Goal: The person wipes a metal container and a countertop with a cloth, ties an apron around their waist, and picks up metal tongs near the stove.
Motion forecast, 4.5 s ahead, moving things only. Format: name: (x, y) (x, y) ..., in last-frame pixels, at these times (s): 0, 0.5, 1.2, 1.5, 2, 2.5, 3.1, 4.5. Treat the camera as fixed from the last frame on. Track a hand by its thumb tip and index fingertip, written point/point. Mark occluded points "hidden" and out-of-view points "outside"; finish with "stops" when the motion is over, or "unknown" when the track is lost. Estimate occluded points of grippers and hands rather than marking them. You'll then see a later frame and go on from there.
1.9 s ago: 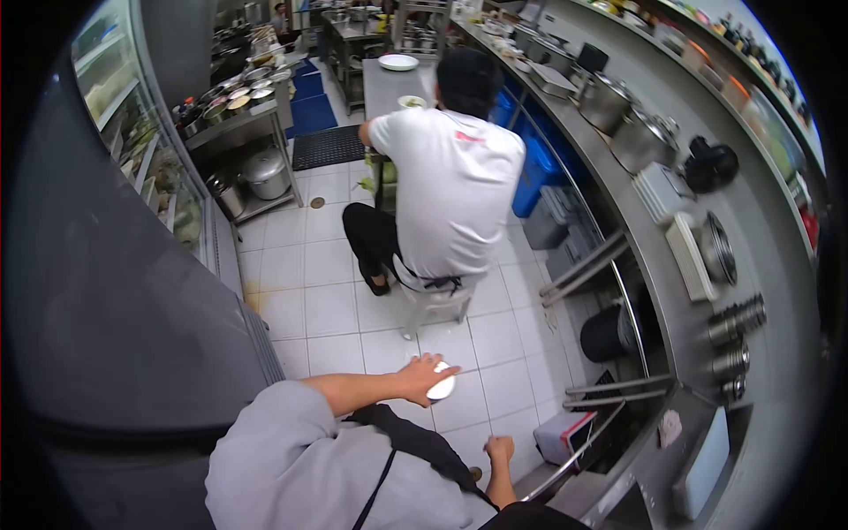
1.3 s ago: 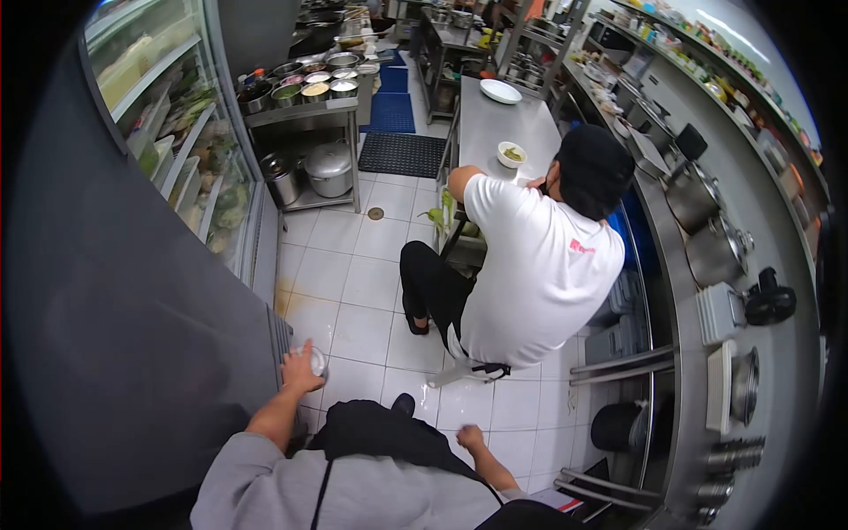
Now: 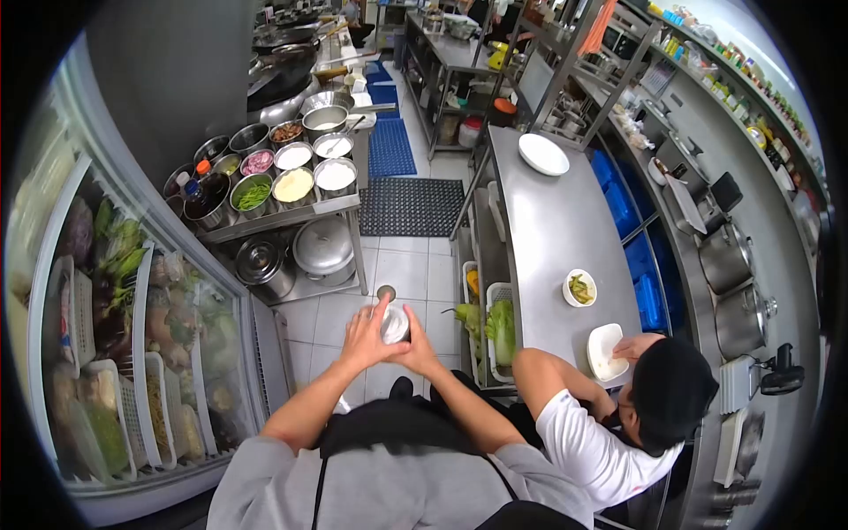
small steel container: (394, 325) (413, 211) (446, 143) (449, 114) (436, 89) (411, 78) (407, 72) (451, 53)
left hand: (405, 349)/(385, 296) (394, 196)/(390, 182) (425, 133)/(430, 135) (432, 106)/(436, 108) (402, 70)/(398, 73) (384, 81)/(380, 86) (375, 98)/(364, 108) (375, 84)/(383, 83)
right hand: (382, 358)/(407, 305) (403, 214)/(436, 188) (441, 132)/(468, 122) (447, 103)/(468, 92) (433, 86)/(444, 68) (411, 73)/(417, 59) (411, 67)/(411, 55) (386, 83)/(384, 84)

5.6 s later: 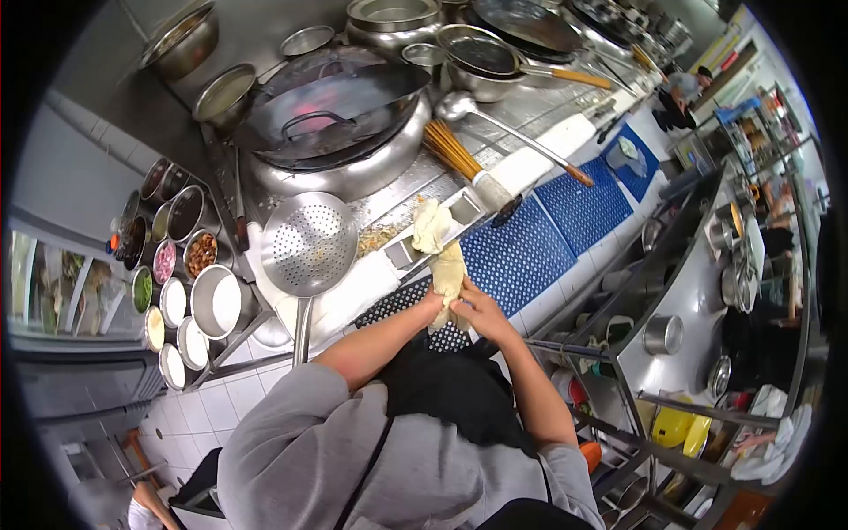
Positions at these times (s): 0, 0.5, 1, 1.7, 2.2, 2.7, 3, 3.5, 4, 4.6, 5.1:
large black wok: (331, 106) (331, 106) (338, 98) (333, 108) (325, 101) (325, 101) (325, 101) (326, 103) (332, 100) (309, 108) (316, 110)
long yellowish towel: (448, 281) (456, 287) (461, 291) (470, 290) (459, 290) (447, 275) (433, 286) (439, 266) stops
left hand: (455, 272)/(465, 273) (427, 241)/(423, 244) (294, 145)/(275, 104) (345, 138)/(332, 107) (447, 273)/(457, 281) (441, 277)/(450, 275) (428, 307)/(427, 298) (392, 314)/(391, 310) (387, 113)/(377, 119) (424, 72)/(414, 76) (535, 161)/(524, 148)
right hand: (453, 304)/(449, 293) (483, 310)/(492, 319) (495, 311)/(490, 310) (504, 310)/(503, 316) (482, 263)/(465, 286) (441, 306)/(448, 303) (375, 186)/(360, 167) (373, 126)/(369, 123) (516, 226)/(513, 223) (550, 281)/(548, 278) (536, 276)/(536, 277)

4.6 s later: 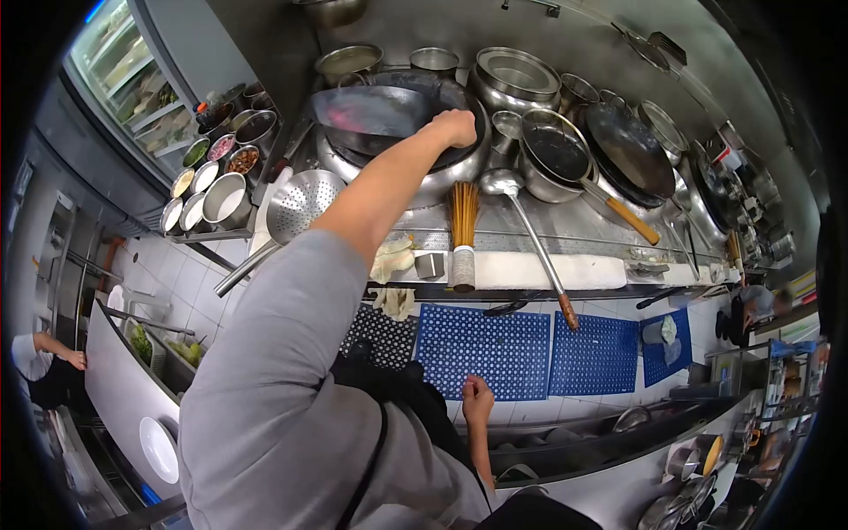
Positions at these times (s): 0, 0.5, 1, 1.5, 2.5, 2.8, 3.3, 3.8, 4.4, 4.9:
small steel container: (533, 510) (533, 510) (533, 510) (533, 510) (533, 505) (449, 402) (410, 351) (421, 349) (391, 351) (361, 340)
long yellowish towel: (395, 302) (395, 302) (395, 305) (388, 322) (393, 296) stops
pale green cloth: hidden hidden hidden hidden hidden hidden (482, 476) (500, 428) (425, 368) (336, 356)
left hand: (469, 131)/(462, 131) (471, 247)/(480, 234) (369, 315)/(374, 319) (391, 308)/(401, 325) (347, 347)/(352, 344) (405, 368)/(412, 374) (407, 337)/(410, 340) (423, 337)/(421, 341) (391, 337)/(385, 345) (358, 324)/(361, 324)
right hand: (468, 382)/(470, 379) (462, 370)/(463, 372) (393, 302)/(401, 299) (399, 325)/(389, 327) (529, 495)/(564, 510) (427, 408)/(481, 410) (485, 435)/(484, 445) (494, 433)/(493, 435) (451, 375)/(450, 368) (373, 362)/(382, 355)

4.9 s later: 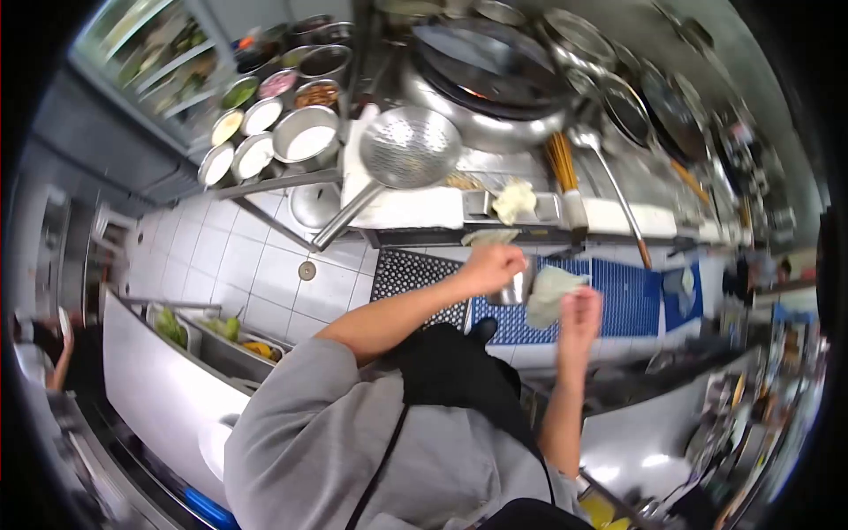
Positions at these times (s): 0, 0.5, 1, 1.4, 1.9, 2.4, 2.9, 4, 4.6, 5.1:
small steel container: (511, 281) (507, 284) (511, 298) (509, 297) (511, 275) (520, 265) (501, 296) (507, 309) (526, 282) (538, 239)
pale green cloth: (550, 294) (526, 244) (507, 329) (481, 335) (489, 320) (562, 259) (524, 264) (486, 329) (496, 310) (515, 288)
left hand: (520, 264)/(517, 264) (525, 265)/(507, 267) (528, 277)/(517, 265) (534, 276)/(508, 270) (522, 240)/(502, 253) (520, 236)/(507, 257) (527, 255)/(504, 264) (530, 296)/(515, 284) (538, 250)/(518, 258) (493, 225)/(533, 243)
right hand: (569, 296)/(571, 289) (526, 272)/(538, 249) (545, 275)/(525, 267) (538, 279)/(505, 267) (537, 273)/(506, 263) (561, 261)/(539, 239) (525, 280)/(528, 256) (537, 274)/(518, 264) (575, 271)/(545, 244) (565, 257)/(553, 238)

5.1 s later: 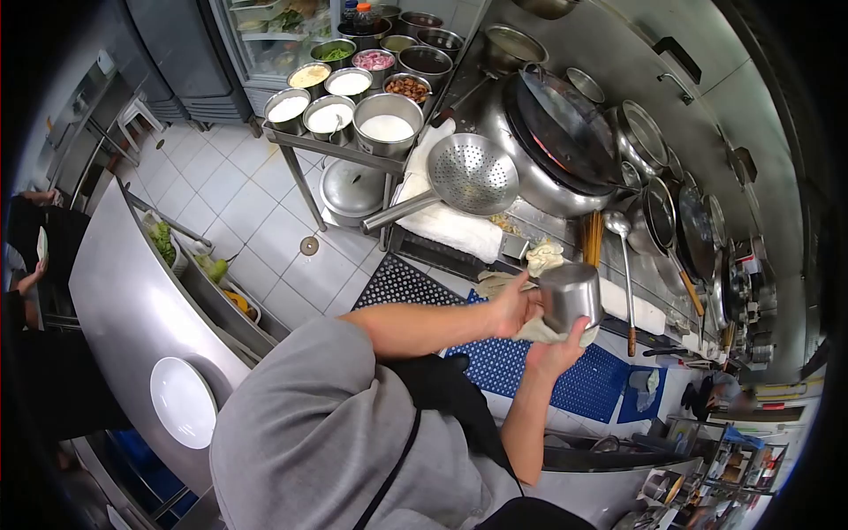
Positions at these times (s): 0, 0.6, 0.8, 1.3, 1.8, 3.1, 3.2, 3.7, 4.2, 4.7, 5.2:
small steel container: (570, 297) (529, 327) (522, 323) (529, 305) (524, 321) (518, 306) (523, 317) (529, 326) (537, 281) (489, 192) (460, 130)
pale green cloth: (543, 331) (527, 358) (502, 367) (525, 350) (528, 348) (521, 339) (511, 346) hidden hidden hidden hidden
left hand: (530, 272)/(557, 299) (515, 341)/(553, 293) (529, 314)/(548, 282) (539, 299)/(548, 265) (534, 303)/(547, 289) (517, 271)/(538, 284) (526, 285)/(542, 299) (529, 317)/(537, 290) (553, 255)/(544, 238) (478, 208)/(493, 145) (450, 156)/(467, 100)
right hand: (588, 319)/(580, 300) (557, 322)/(549, 309) (543, 331)/(532, 314) (506, 346)/(514, 327) (557, 326)/(540, 309) (507, 360)/(518, 336) (497, 353)/(507, 335) (493, 351)/(504, 323) (506, 319)/(508, 290) (527, 199)/(492, 194) (500, 139)/(473, 145)

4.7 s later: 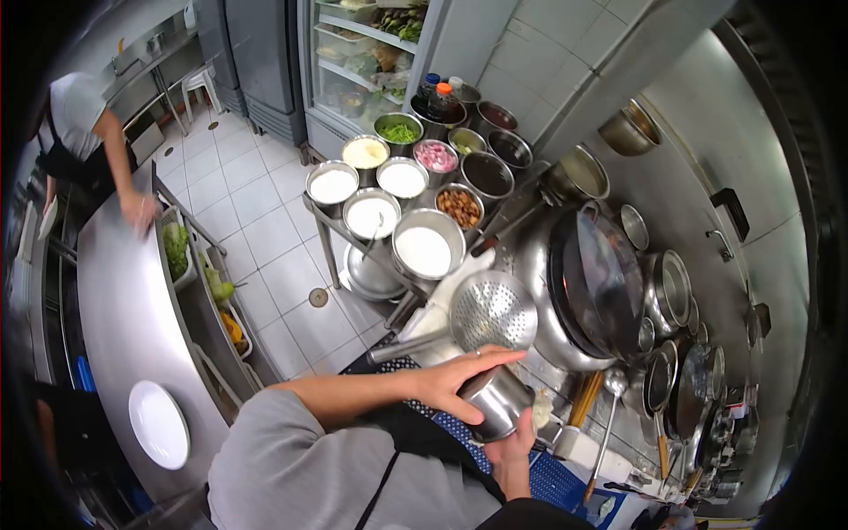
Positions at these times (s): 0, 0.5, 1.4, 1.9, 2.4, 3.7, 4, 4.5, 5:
small steel container: (496, 403) (493, 332) (520, 511) outside outside (478, 527) (468, 528) outside (499, 529)
pale green cloth: hidden hidden outside outside hidden outside (475, 509) (481, 489) (488, 480)
left hand: (479, 418)/(519, 350) (473, 359)/(514, 291) (545, 483)/(549, 498) outside outside (514, 516)/(496, 527) (502, 521)/(488, 524) (499, 490)/(491, 492) (497, 476)/(494, 474)
right hand: (529, 407)/(501, 381) (528, 351)/(501, 327) outside outside outside outside outside outside outside/(494, 523)

